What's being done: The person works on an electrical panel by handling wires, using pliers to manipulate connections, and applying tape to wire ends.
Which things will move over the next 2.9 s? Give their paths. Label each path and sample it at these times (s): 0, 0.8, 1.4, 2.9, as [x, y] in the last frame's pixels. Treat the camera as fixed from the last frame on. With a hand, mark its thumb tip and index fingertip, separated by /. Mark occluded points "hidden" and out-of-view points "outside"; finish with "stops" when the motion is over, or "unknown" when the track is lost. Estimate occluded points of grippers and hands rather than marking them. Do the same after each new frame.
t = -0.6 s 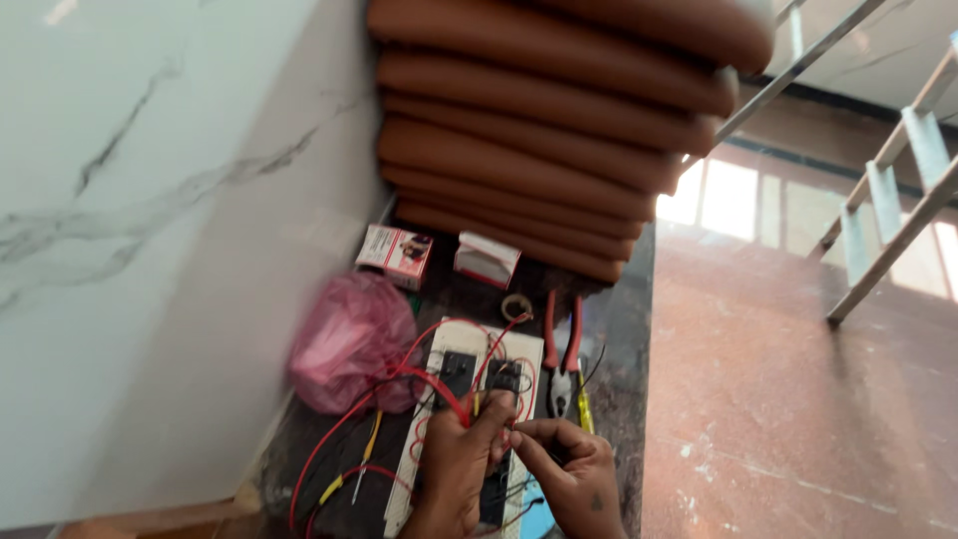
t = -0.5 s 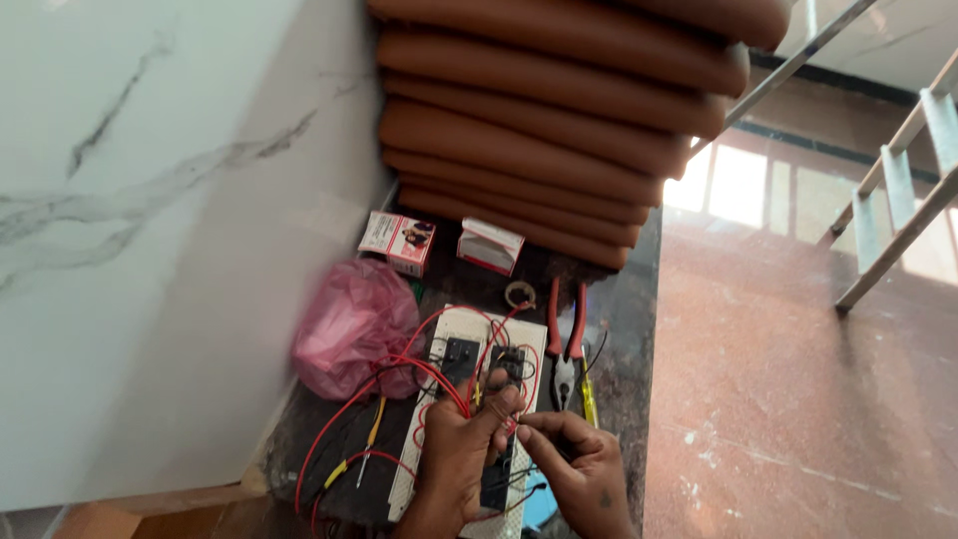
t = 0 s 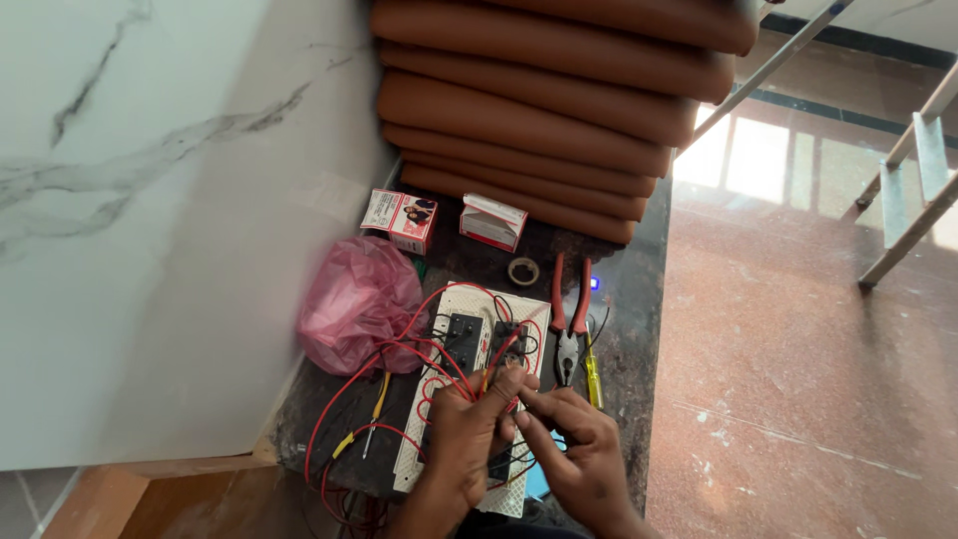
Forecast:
bundle of red wires: [465, 388] [464, 384] [460, 382] [460, 369]
left hand: [517, 372]/[527, 383] [520, 391]/[520, 405] [513, 384]/[508, 399] [520, 380]/[520, 386]
right hand: [531, 415]/[528, 406] [552, 388]/[557, 386] [536, 390]/[532, 390] [534, 391]/[540, 382]

